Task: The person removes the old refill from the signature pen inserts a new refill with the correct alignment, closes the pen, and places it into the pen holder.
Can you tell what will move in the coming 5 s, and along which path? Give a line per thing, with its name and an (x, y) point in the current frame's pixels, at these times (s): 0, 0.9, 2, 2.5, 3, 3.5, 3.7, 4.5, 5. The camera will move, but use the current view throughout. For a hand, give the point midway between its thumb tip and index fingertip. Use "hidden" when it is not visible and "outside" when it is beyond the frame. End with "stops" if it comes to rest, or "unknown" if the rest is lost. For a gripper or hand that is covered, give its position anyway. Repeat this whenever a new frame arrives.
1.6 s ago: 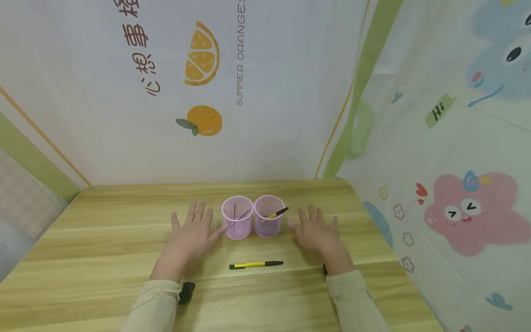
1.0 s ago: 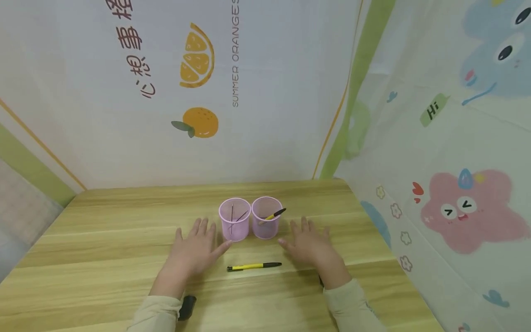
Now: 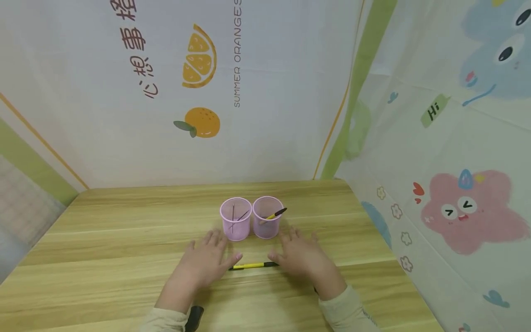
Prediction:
yellow pen barrel: (247, 266) (248, 266) (247, 254) (249, 252) (251, 252) (252, 253) (252, 252) (249, 245) (249, 242)
black pen grip and tip: (270, 264) (268, 265) (267, 253) (266, 251) (264, 252) (264, 252) (265, 251) (265, 244) (262, 242)
left hand: (229, 245) (239, 271) (244, 259) (245, 257) (244, 255) (243, 256) (243, 257) (240, 248) (240, 246)
right hand: (270, 242) (269, 267) (266, 255) (265, 256) (264, 259) (265, 260) (264, 258) (261, 249) (260, 245)

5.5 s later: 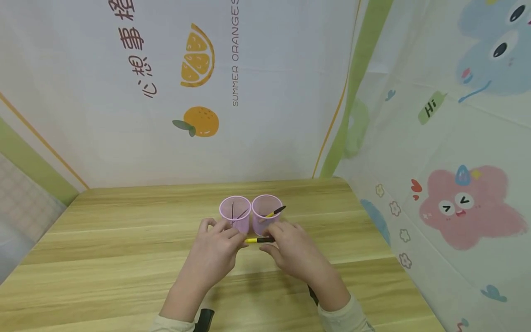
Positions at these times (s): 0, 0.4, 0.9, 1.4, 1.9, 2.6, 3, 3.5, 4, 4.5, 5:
yellow pen barrel: (248, 241) (249, 241) (251, 243) (252, 243) (251, 244) (252, 244) (251, 246) stops
black pen grip and tip: (265, 240) (262, 241) (266, 243) (266, 243) (266, 244) (261, 244) (265, 245) (265, 248) (260, 252) (263, 251) (265, 250)
left hand: (239, 244) (240, 244) (237, 246) (246, 245) (247, 246) (246, 247) (246, 249) (246, 252) stops

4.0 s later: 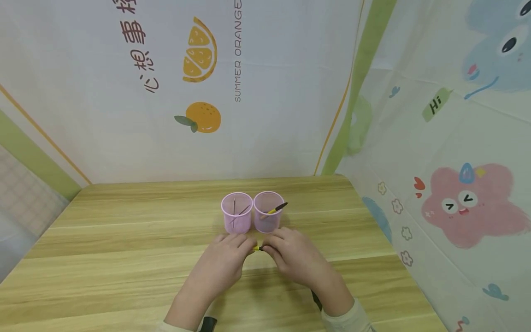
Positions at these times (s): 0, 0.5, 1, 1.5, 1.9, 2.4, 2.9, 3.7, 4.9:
yellow pen barrel: (256, 248) (255, 247) (254, 246) (254, 244) (253, 242) (249, 241) (246, 240) (241, 240) (217, 244)
black pen grip and tip: (261, 248) (264, 248) (266, 246) (268, 244) (267, 243) (268, 243) (271, 245) stops
left hand: (249, 249) (251, 250) (249, 249) (248, 246) (247, 245) (244, 243) (241, 242) (236, 242) (217, 246)

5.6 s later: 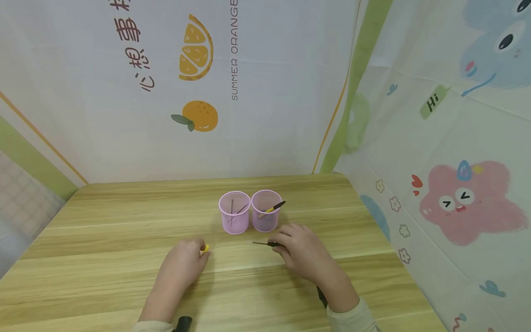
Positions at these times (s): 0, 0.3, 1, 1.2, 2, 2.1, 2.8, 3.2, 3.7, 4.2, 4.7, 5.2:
yellow pen barrel: (205, 249) (212, 259) (216, 263) (216, 263) hidden hidden (190, 266) stops
left hand: (202, 253) (208, 263) (212, 266) (212, 266) (232, 256) (236, 254) (248, 253) (250, 252) (250, 254) (246, 253) (243, 252) (241, 252)

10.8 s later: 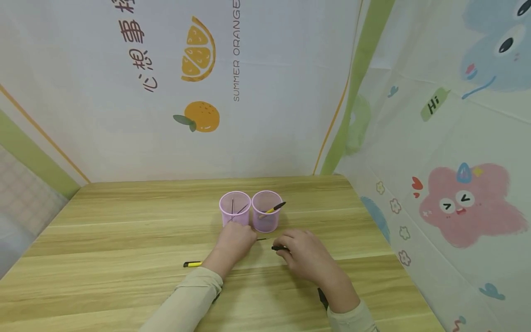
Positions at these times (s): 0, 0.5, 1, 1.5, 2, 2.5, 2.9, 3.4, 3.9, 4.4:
left hand: (241, 242) (240, 244) (242, 242) (247, 225) (226, 196) (231, 199) (233, 197) (232, 199) (235, 197) (233, 174)

